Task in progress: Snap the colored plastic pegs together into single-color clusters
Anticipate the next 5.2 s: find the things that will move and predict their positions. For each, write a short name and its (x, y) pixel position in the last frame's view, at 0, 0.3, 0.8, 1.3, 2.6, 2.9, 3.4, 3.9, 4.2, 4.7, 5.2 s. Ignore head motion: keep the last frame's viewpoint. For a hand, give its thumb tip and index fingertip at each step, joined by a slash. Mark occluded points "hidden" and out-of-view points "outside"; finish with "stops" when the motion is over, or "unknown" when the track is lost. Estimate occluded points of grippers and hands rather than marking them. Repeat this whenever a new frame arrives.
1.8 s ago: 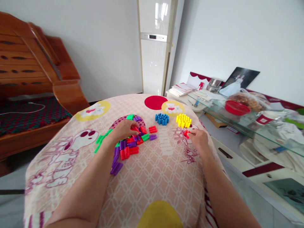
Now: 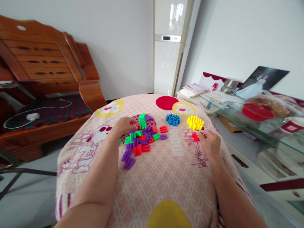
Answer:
red plastic peg: (132, 124) (142, 119) (177, 139) (202, 127) hidden hidden hidden hidden hidden hidden hidden
left hand: (136, 127)/(137, 125) (141, 121)/(141, 121) (177, 140)/(178, 140) (170, 131)/(171, 126) (143, 127)/(146, 124) (141, 144)/(140, 144) (139, 144)/(145, 145) (141, 146)/(149, 147) (142, 146)/(147, 148) (149, 145)/(151, 146) (150, 150)/(154, 148)
right hand: (199, 132)/(198, 133) (194, 132)/(193, 134) (181, 135)/(180, 143) (206, 127)/(204, 130) (200, 131)/(199, 136) (192, 134)/(192, 138) (190, 135)/(190, 141) (186, 137)/(187, 143) (186, 137)/(187, 143) (185, 137)/(187, 144) (183, 139)/(186, 146)

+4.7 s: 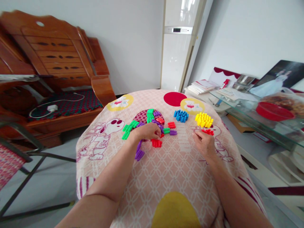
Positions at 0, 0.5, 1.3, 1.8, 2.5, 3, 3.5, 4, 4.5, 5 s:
red plastic peg: (148, 143) (148, 143) (148, 143) (157, 159) (200, 132) (198, 135) hidden hidden hidden hidden
red plastic peg: hidden hidden hidden hidden (152, 130) (152, 130) (157, 126) (182, 134) (204, 124) (202, 133)
left hand: (157, 139)/(159, 140) (158, 144)/(162, 142) (155, 120)/(157, 120) (158, 120)/(158, 121) (158, 121)/(158, 122) (152, 125)/(154, 127) (157, 130)/(158, 128) (182, 134)/(178, 133) (173, 126)/(173, 125) (162, 120)/(164, 118)
right hand: (194, 134)/(195, 140) (191, 135)/(194, 142) (167, 149)/(160, 143) (160, 158)/(157, 158) (202, 131)/(202, 131) (200, 130)/(202, 132) (191, 133)/(190, 136) (182, 137)/(180, 135) (208, 123)/(204, 122) (206, 126)/(204, 130)

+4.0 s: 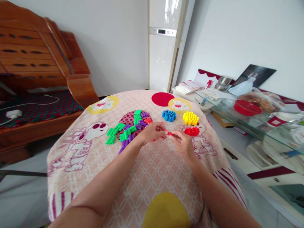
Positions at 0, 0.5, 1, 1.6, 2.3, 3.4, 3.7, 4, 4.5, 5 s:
red plastic peg: (170, 134) (190, 123) (189, 132) hidden hidden hidden hidden hidden hidden hidden
red plastic peg: (148, 121) (149, 121) (150, 121) (155, 123) (175, 131) hidden hidden hidden hidden hidden
red plastic peg: (160, 125) (160, 125) (160, 125) (160, 125) (160, 125) (160, 125) (161, 128) (161, 128) (180, 124) hidden
left hand: (169, 134)/(166, 133) (161, 127)/(161, 125) (150, 121)/(152, 119) (156, 127)/(160, 121) (171, 134)/(170, 132) (160, 130)/(165, 128) (159, 129)/(162, 129) (159, 129)/(163, 127) (177, 123)/(180, 122) (189, 122)/(187, 127)
right hand: (170, 137)/(168, 136) (194, 122)/(191, 121) (193, 124)/(192, 129) (185, 126)/(182, 124) (178, 131)/(177, 129) (202, 127)/(199, 126) (199, 127)/(195, 126) (189, 129)/(186, 129) (206, 126)/(203, 124) (201, 125)/(197, 129)

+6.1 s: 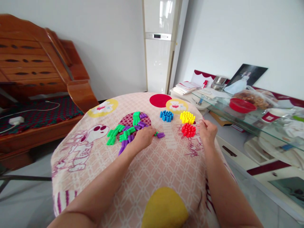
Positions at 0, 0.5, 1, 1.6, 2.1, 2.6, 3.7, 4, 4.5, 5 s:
red plastic peg: hidden (174, 132) (180, 130) (181, 129) hidden hidden hidden hidden hidden hidden
red plastic peg: (145, 133) (145, 133) (145, 133) (145, 133) (148, 128) (150, 122) (182, 125) hidden hidden hidden
left hand: (151, 136)/(154, 135) (171, 131)/(177, 130) (178, 133)/(181, 126) (181, 133)/(182, 129) (153, 131)/(156, 130) (150, 124)/(153, 122) (178, 122)/(179, 122) (161, 129)/(163, 125) (136, 113)/(137, 110) (135, 119)/(137, 117)
right hand: (201, 121)/(198, 120) (200, 121)/(197, 121) (199, 122)/(196, 122) (199, 122)/(195, 123) (199, 123)/(195, 123) (200, 122)/(196, 122) (194, 122)/(190, 122) (166, 135)/(163, 128) (154, 143)/(150, 134) (156, 142)/(152, 134)

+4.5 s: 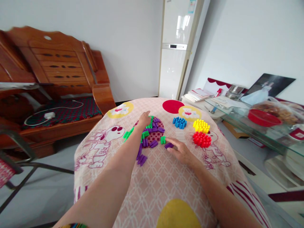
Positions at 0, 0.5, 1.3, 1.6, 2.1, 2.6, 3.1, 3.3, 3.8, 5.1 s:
green plastic peg: (151, 119) (150, 119) (176, 137) (180, 137) (181, 136) (181, 136) (181, 136) (181, 136) (181, 136) hidden
green plastic peg: (151, 126) (151, 126) (151, 126) (151, 128) (159, 122) (177, 135) (179, 136) (178, 137) (178, 137) hidden
green plastic peg: hidden hidden hidden hidden hidden (149, 133) (149, 133) (149, 133) (151, 132) (175, 135)
left hand: (150, 117)/(151, 114) (149, 123)/(151, 121) (170, 134)/(173, 130) (150, 125)/(152, 122) (157, 125)/(156, 122) (175, 141)/(176, 132) (177, 141)/(179, 133) (166, 132)/(168, 127) (152, 132)/(151, 130) (175, 140)/(177, 135)
right hand: (167, 149)/(164, 139) (169, 148)/(166, 139) (178, 140)/(175, 138) (181, 139)/(181, 142) (182, 138)/(182, 139) (181, 139)/(182, 141) (183, 140)/(182, 141) stops

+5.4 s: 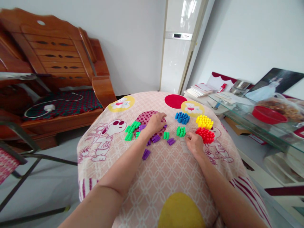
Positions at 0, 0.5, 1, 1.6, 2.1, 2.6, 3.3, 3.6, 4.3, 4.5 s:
green plastic peg: (136, 125) (139, 121) (180, 127) hidden hidden hidden hidden hidden hidden hidden
green plastic peg: (130, 129) (130, 129) (130, 129) (130, 129) (131, 125) (172, 128) hidden hidden hidden hidden
green plastic peg: hidden hidden hidden hidden hidden hidden (142, 133) (142, 133) (142, 133) (153, 124)
left hand: (163, 123)/(166, 118) (138, 124)/(141, 118) (180, 123)/(178, 126) (173, 121)/(172, 119) (131, 128)/(131, 120) (170, 130)/(174, 125) (147, 127)/(150, 125) (145, 135)/(147, 131) (139, 128)/(141, 124) (150, 120)/(152, 120)

